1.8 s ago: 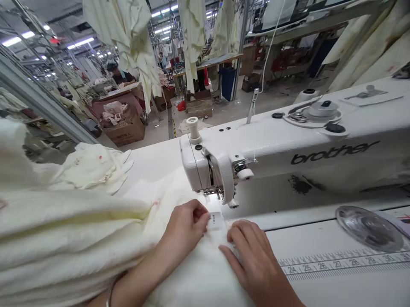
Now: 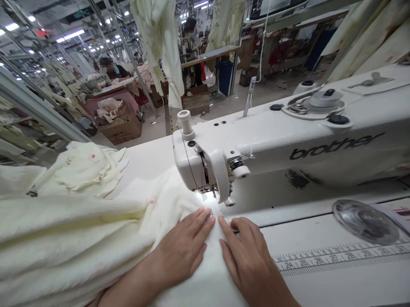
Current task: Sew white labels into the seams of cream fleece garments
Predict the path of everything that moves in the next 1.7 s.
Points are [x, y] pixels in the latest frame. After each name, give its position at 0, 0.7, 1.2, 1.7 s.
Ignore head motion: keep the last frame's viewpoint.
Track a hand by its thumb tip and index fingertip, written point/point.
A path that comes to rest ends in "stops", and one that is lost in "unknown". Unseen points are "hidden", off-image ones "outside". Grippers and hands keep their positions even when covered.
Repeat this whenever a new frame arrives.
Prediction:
white printed label: [213, 211] [209, 204] [204, 202] [204, 201]
cream fleece garment with pink prints: [109, 239] [108, 233] [106, 229] [105, 230]
left hand: [203, 244]/[217, 219] [196, 237]/[207, 215] [192, 231]/[205, 211] [191, 227]/[203, 208]

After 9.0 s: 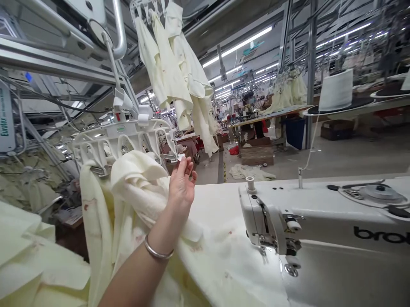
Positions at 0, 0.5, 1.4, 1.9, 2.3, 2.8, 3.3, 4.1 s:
white printed label: [181, 158] outside hidden hidden [276, 285] [274, 284] [275, 284] [274, 280]
cream fleece garment with pink prints: [163, 230] [163, 230] [174, 237] [185, 247] [190, 242] stops
left hand: [186, 157]/[185, 158] outside [248, 258]/[252, 264] outside [266, 271]/[266, 280] [265, 274]/[265, 281] [263, 275]/[262, 277] outside/[272, 291]

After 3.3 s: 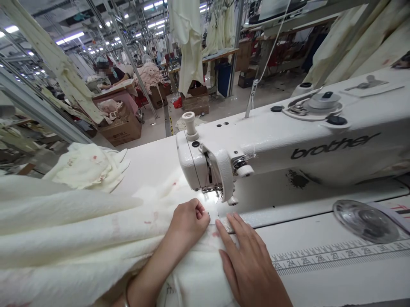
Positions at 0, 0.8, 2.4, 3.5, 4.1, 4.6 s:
white printed label: [212, 218] [212, 218] [206, 200] [206, 201] [205, 201] [207, 198]
cream fleece garment with pink prints: [115, 235] [109, 240] [109, 223] [110, 226] [108, 228] [111, 223]
left hand: [203, 215]/[203, 217] [206, 255]/[211, 230] [195, 237]/[206, 213] [194, 234]/[205, 209] [195, 231]/[204, 208] [195, 220]/[200, 199]
right hand: [225, 247]/[216, 222] [225, 246]/[216, 223] [226, 205]/[209, 195] [234, 226]/[208, 206] [232, 222]/[208, 205] [241, 228]/[209, 205]

